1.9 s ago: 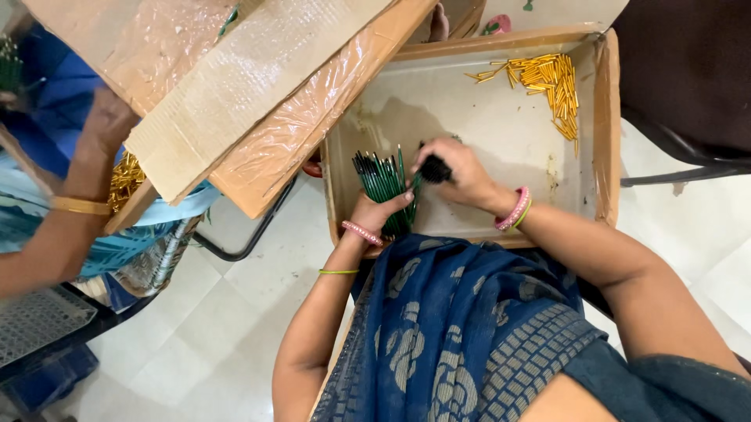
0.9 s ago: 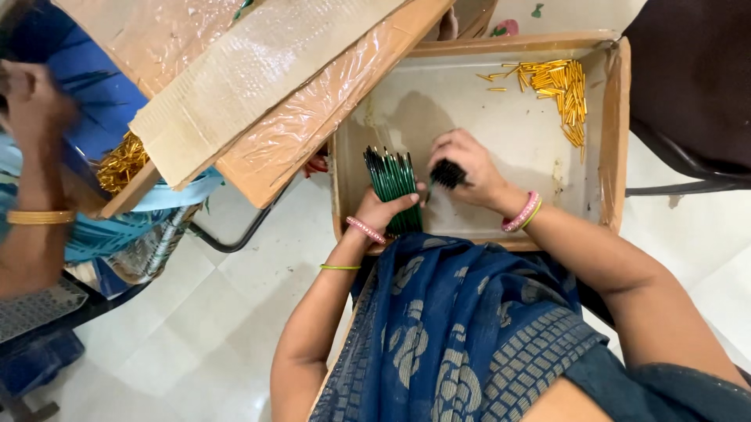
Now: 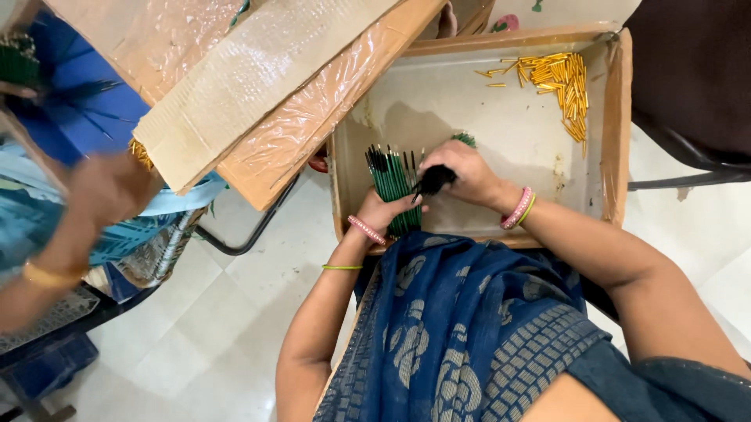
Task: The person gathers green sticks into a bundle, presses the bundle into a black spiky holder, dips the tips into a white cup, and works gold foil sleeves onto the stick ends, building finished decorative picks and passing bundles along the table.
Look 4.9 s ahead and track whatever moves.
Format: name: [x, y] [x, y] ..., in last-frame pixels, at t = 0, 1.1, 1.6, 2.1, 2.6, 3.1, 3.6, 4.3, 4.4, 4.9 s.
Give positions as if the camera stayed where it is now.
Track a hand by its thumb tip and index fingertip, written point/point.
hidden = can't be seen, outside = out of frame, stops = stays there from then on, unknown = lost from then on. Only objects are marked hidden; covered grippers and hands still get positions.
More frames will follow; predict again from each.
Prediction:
bundle of green sticks with black tips: [442, 171] [455, 152] [440, 173] [435, 176] [454, 155] [467, 146] [438, 175] [454, 154] [444, 168] [469, 144]
right hand: [434, 179]/[426, 167] [439, 159]/[440, 132] [425, 184]/[425, 166] [414, 200]/[421, 174] [433, 161]/[436, 148] [443, 149]/[458, 131] [425, 185]/[417, 171] [438, 167]/[436, 150] [428, 181]/[427, 163] [444, 148]/[465, 122]

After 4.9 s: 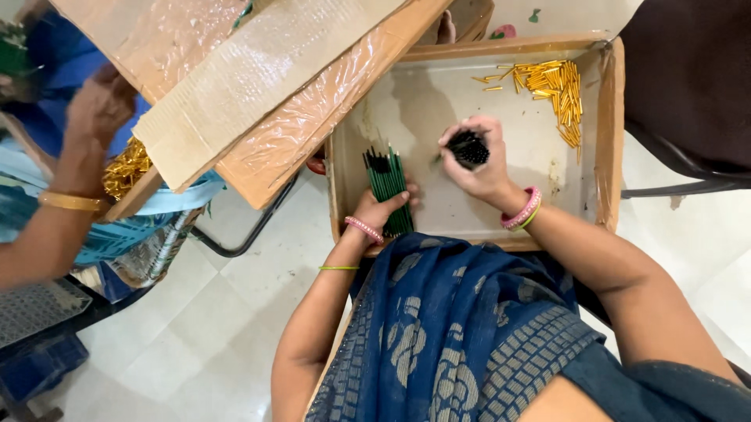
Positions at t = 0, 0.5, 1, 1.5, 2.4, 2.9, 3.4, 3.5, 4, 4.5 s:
bundle of green sticks with black tips: [467, 148] [430, 187] [436, 178] [457, 149] [442, 172] [440, 174] [451, 159] [444, 168] [434, 170] [460, 155]
right hand: [443, 152]/[463, 126] [428, 195]/[410, 177] [420, 193]/[420, 174] [438, 157]/[448, 124] [420, 186]/[428, 170] [424, 181]/[421, 156] [430, 164]/[437, 150] [424, 180]/[429, 158] [426, 181]/[424, 156] [439, 160]/[444, 139]

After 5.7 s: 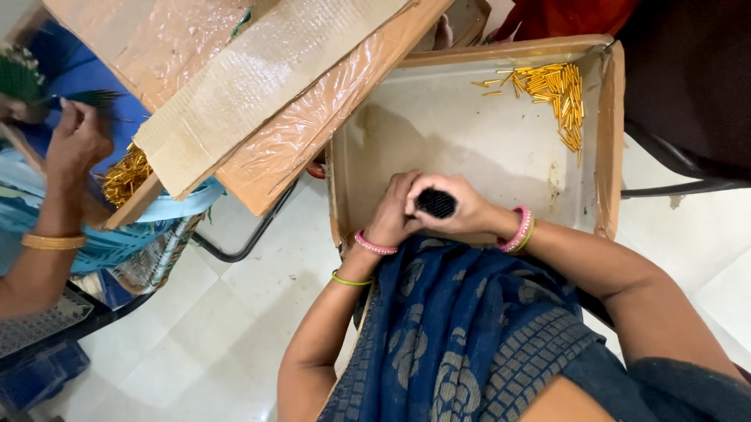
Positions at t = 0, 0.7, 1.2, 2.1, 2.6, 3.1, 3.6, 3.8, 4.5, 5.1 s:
bundle of green sticks with black tips: [435, 203] [455, 166] [446, 171] [448, 167] [453, 157] [446, 167] [448, 164] [445, 166] [450, 156] [453, 148]
left hand: [427, 221]/[422, 173] [417, 199]/[404, 166] [417, 198]/[415, 175] [424, 207]/[425, 176] [422, 204]/[422, 185] stops
right hand: [417, 218]/[411, 200] [434, 171]/[439, 147] [424, 179]/[432, 160] [422, 171]/[434, 154] [430, 158]/[449, 136] [423, 170]/[427, 160] [421, 169]/[434, 156] [421, 168]/[426, 159] [429, 155]/[433, 148] [434, 145]/[443, 135]

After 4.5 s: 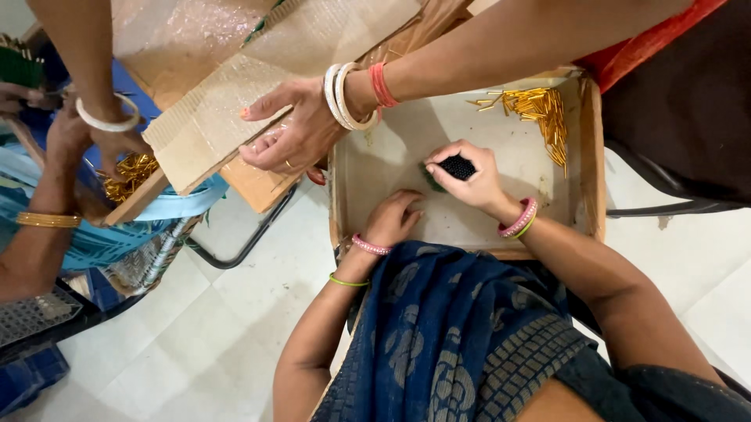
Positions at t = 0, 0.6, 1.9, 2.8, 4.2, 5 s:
bundle of green sticks with black tips: [453, 169] [456, 162] [427, 231] [426, 224] [441, 205] [440, 195]
left hand: [420, 213]/[422, 197] [421, 213]/[421, 197] [425, 232]/[426, 176] [422, 228]/[426, 189] [422, 220]/[415, 180] [424, 218]/[413, 180]
right hand: [432, 167]/[437, 160] [438, 158]/[447, 149] [404, 244]/[408, 235] [404, 235]/[404, 224] [414, 214]/[426, 203] [414, 201]/[424, 188]

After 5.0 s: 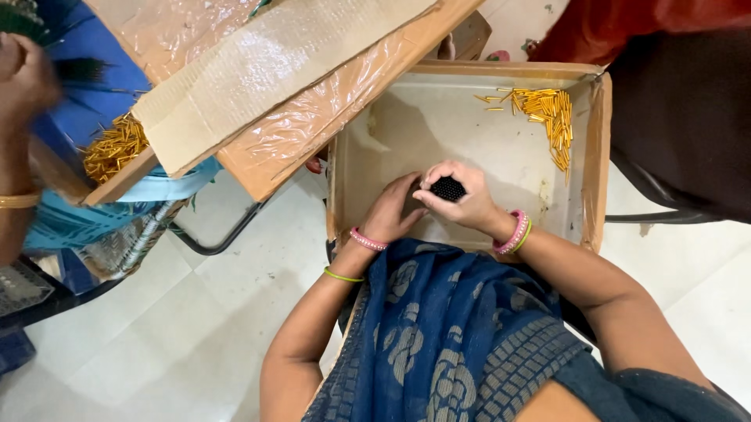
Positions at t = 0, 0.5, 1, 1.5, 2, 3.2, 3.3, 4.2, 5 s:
bundle of green sticks with black tips: [446, 190] [442, 192] [451, 179] [438, 192] [441, 190] [429, 224] [425, 224] [453, 214] [477, 176]
left hand: [426, 212]/[417, 173] [425, 213]/[419, 175] [427, 218]/[421, 179] [412, 230]/[409, 193] [409, 233]/[400, 194] [399, 219]/[401, 235] [402, 217]/[402, 242] [405, 222]/[432, 242] [407, 227]/[423, 225]
right hand: [419, 195]/[431, 183] [418, 196]/[425, 185] [436, 171]/[447, 162] [437, 152]/[444, 148] [465, 148]/[465, 147] [431, 187]/[421, 190] [420, 194]/[413, 199] [460, 177]/[454, 183] [456, 177]/[472, 151]

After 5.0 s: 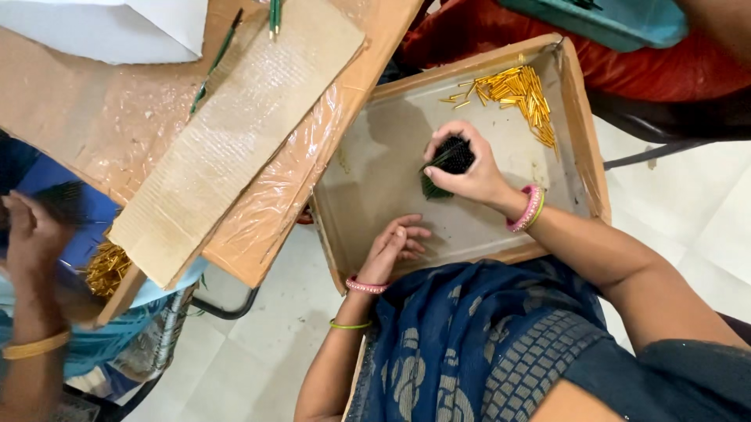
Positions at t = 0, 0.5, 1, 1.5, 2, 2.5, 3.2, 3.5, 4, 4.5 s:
bundle of green sticks with black tips: [448, 162] [441, 162] [434, 165] [435, 167] [441, 161] [444, 130] outside outside outside outside
white cardboard box: [117, 26] [117, 26] [117, 26] [117, 26] outside outside outside outside outside outside
left hand: [401, 228]/[418, 219] [409, 235]/[409, 226] [416, 285]/[413, 256] outside outside [20, 59]/outside outside/[18, 25] outside/[15, 51] outside/[18, 56] outside/[11, 47]
right hand: [428, 169]/[435, 141] [416, 175]/[422, 154] [414, 172]/[412, 161] [418, 167]/[415, 158] [426, 159]/[421, 151] [445, 99]/[443, 99] outside outside outside outside

